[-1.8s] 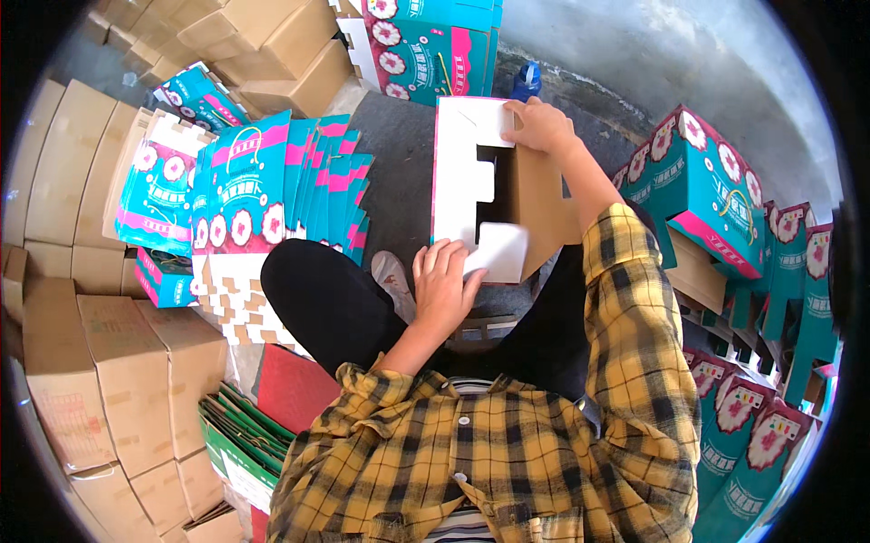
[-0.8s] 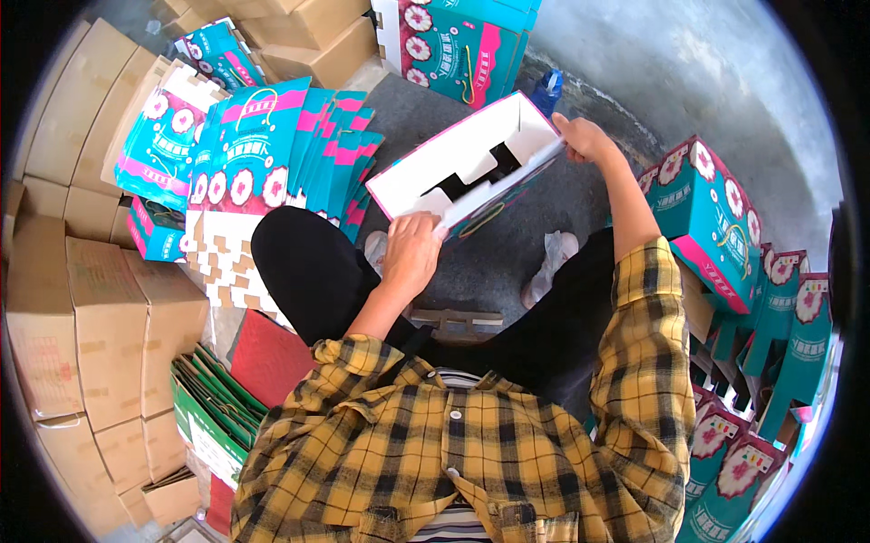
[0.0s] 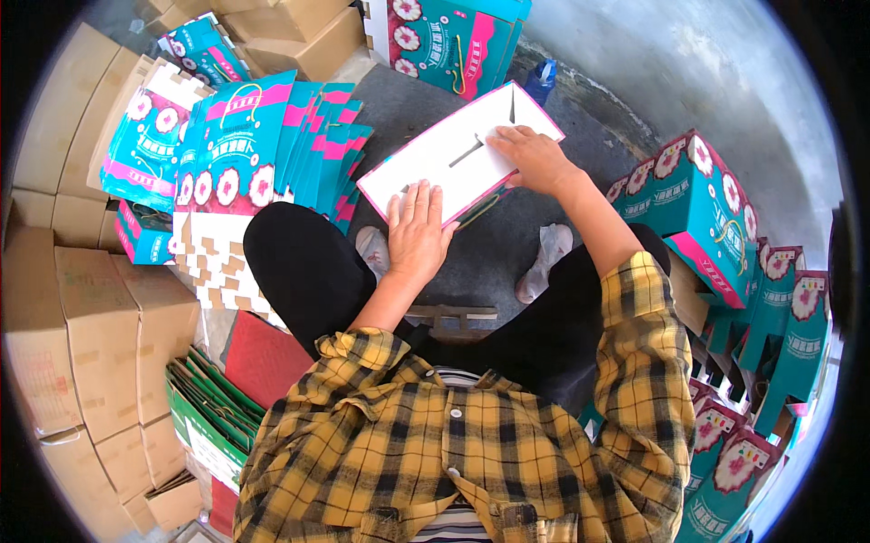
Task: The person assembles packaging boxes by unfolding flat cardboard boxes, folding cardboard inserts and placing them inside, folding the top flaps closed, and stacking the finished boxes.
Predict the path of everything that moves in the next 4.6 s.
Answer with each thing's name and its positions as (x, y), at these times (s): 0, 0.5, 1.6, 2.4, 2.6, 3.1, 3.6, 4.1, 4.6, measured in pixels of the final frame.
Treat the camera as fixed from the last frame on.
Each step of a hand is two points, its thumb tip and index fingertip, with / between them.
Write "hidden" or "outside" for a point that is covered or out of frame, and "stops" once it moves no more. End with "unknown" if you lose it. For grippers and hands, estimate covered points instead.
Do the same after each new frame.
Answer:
teal and pink gift box: (461, 160) (462, 160) (459, 169) (466, 177) (469, 210) (458, 138) (476, 175) (481, 196) (486, 197)
left hand: (454, 220)/(437, 185) (455, 222)/(440, 188) outside (340, 185)/(370, 196) (357, 197)/(382, 200) (355, 175)/(368, 163) (359, 188)/(383, 200) (431, 210)/(412, 197) (419, 207)/(406, 202)
right hand: (513, 177)/(491, 135) (517, 183)/(498, 149) (537, 146)/(539, 129) (554, 90)/(555, 103) (546, 111)/(541, 139) (596, 91)/(567, 112) (554, 133)/(547, 121) (530, 168)/(534, 155) (543, 131)/(551, 148)

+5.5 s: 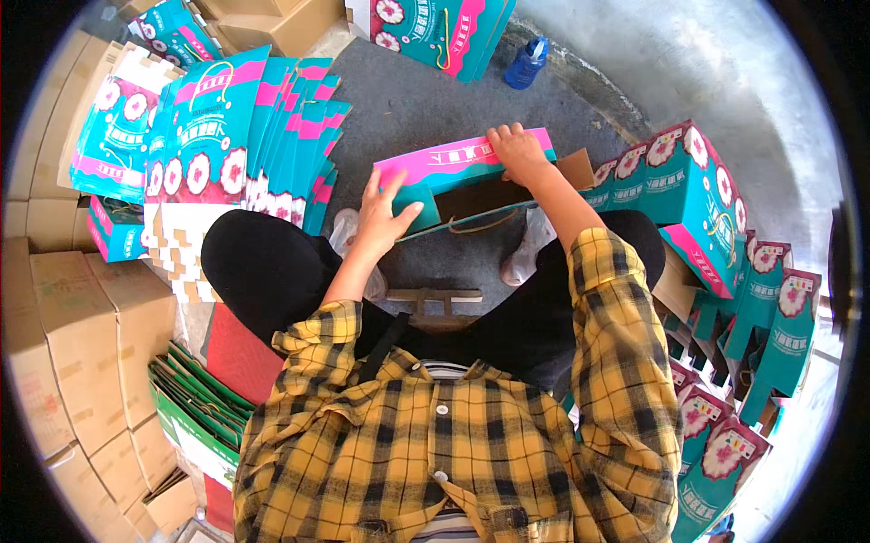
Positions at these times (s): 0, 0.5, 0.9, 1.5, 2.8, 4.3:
teal and pink gift box: (469, 183) (478, 181) (468, 184) (466, 180) (729, 214) (752, 231)
left hand: (419, 201)/(400, 169) (423, 213)/(375, 162) (417, 209)/(370, 169) (410, 193)/(390, 197) (683, 253)/(701, 200) (682, 254)/(701, 200)
right hand: (508, 173)/(494, 133) (547, 131)/(569, 129) (531, 214)/(533, 182) (520, 171)/(550, 148) (758, 317)/(752, 310) (779, 367)/(783, 377)

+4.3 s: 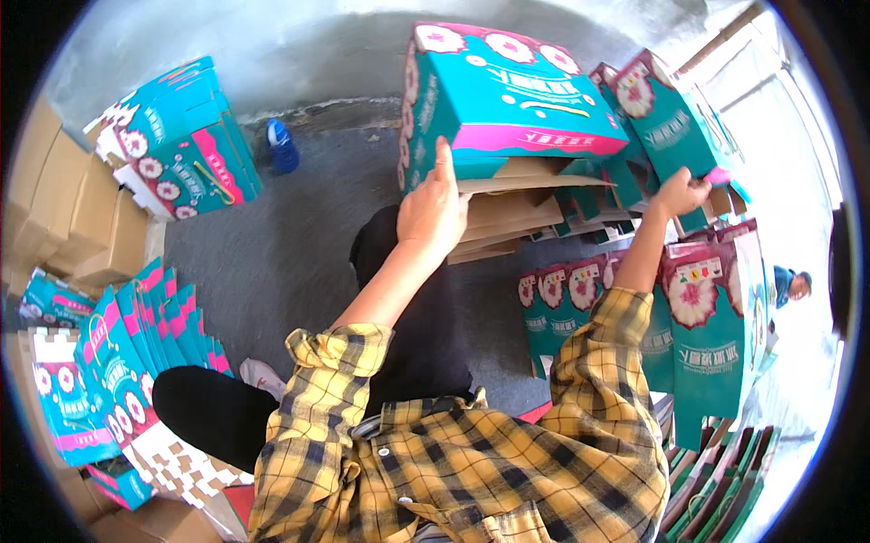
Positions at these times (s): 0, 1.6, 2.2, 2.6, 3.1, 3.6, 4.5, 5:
teal and pink gift box: (116, 373) (116, 373) (116, 373) (116, 373) (125, 390) (123, 393) (131, 281) (209, 296)
teal and pink gift box: (673, 125) (655, 110) stops
left hand: (466, 195)/(438, 139) (219, 351)/(194, 327) (200, 373)/(176, 364) (184, 403)/(181, 395) (176, 410)/(177, 401) (157, 422)/(163, 407) (96, 362)/(92, 352) (142, 310)/(140, 292)
right hand: (686, 167)/(700, 169) (490, 110)/(505, 81) (322, 210)/(306, 189) (331, 227)/(325, 209) (330, 230)/(323, 211) (335, 229)/(326, 211) (329, 219)/(322, 203) (266, 219)/(268, 208)

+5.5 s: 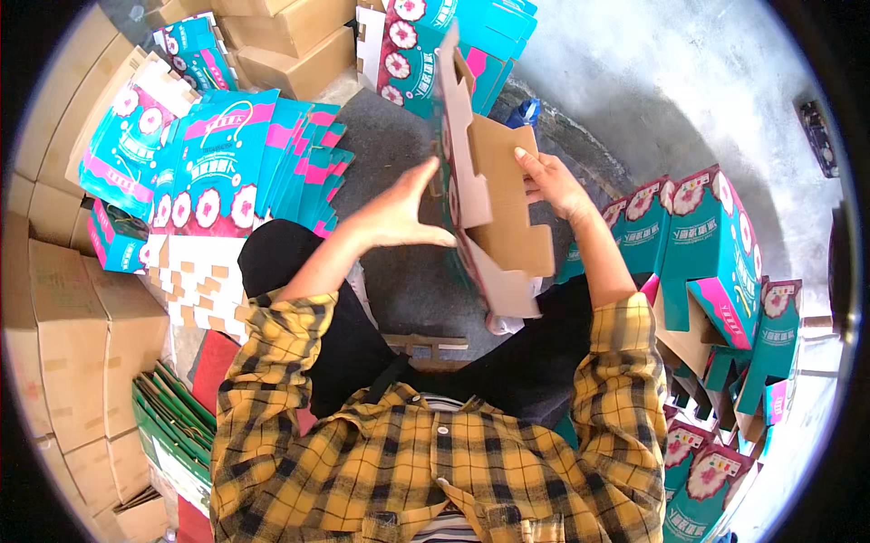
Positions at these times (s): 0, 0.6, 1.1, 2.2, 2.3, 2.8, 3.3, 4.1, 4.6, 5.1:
teal and pink gift box: (489, 190) (509, 188) (502, 198) (500, 205) (499, 205) (499, 204) (495, 205) (456, 209) (456, 210) (451, 216)
left hand: (449, 237)/(431, 158) (432, 222)/(451, 171) (454, 262)/(470, 211) (464, 277)/(472, 235) (459, 277)/(466, 241) (480, 279)/(497, 250) (513, 278)/(510, 247) (410, 237)/(395, 203) (434, 259)/(426, 226) (407, 236)/(390, 204)
right hand: (519, 147)/(507, 165) (563, 147)/(560, 163) (555, 149)/(572, 134) (548, 151)/(552, 153) (545, 152)/(554, 158) (539, 160)/(538, 161) (539, 162)/(540, 162) (509, 194)/(512, 157) (505, 231)/(494, 198) (510, 195)/(514, 172)

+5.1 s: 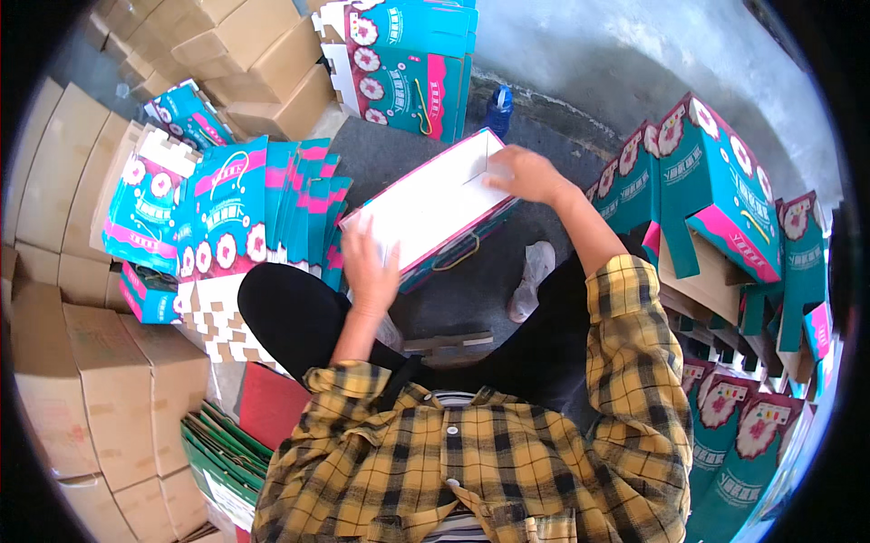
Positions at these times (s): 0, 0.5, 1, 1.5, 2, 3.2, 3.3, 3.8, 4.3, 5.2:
teal and pink gift box: (432, 210) (442, 230) (448, 204) (441, 198) (456, 229) (457, 239) (456, 240) (449, 242) (447, 244) (455, 246)
left hand: (396, 237)/(373, 210) (333, 229)/(354, 236) (363, 238)/(377, 234) (341, 234)/(361, 238) (375, 230)/(370, 234) (391, 252)/(383, 248) (386, 254)/(379, 250) (377, 255)/(372, 259) (394, 254)/(382, 253) (406, 271)/(384, 221)
right hand: (490, 179)/(491, 156) (521, 130)/(512, 163) (534, 127)/(518, 154) (519, 167)/(507, 162) (524, 188)/(522, 191) (498, 186)/(526, 194) (500, 205)/(533, 188) (497, 224)/(485, 185) (498, 223)/(489, 193) (500, 222)/(494, 181)

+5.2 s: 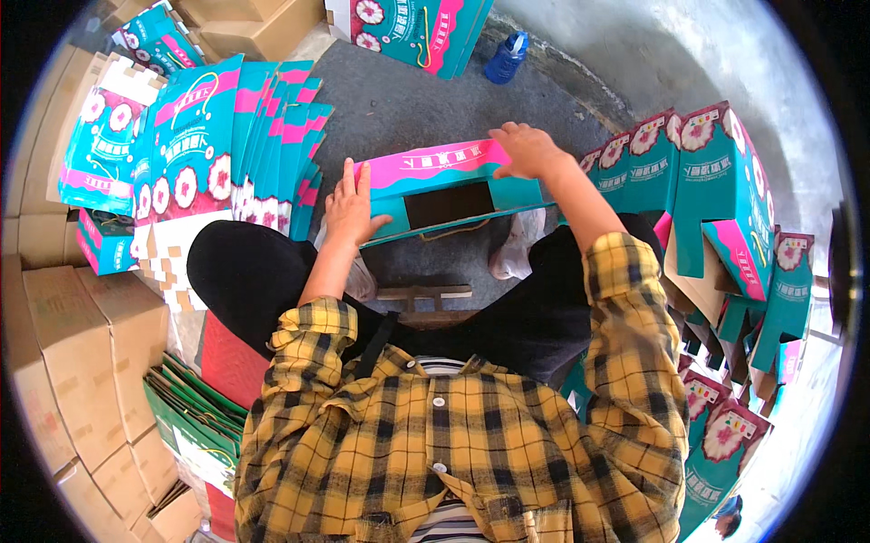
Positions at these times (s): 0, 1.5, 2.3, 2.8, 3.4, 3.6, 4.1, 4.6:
teal and pink gift box: (442, 193) (430, 182) (740, 201) (763, 202) (774, 252) stops
left hand: (384, 216)/(365, 159) (324, 179)/(347, 197) (714, 151)/(691, 98) (766, 206)/(750, 163) (702, 263)/(707, 217) (621, 296)/(659, 261) (589, 286)/(624, 248) (579, 279)/(602, 238)
right hand: (498, 174)/(496, 129) (490, 139)/(495, 153) (768, 312)/(785, 305) (782, 306)/(787, 306) (768, 307)/(790, 308) (699, 283)/(724, 266) (614, 244)/(624, 205) (599, 225)/(595, 191)

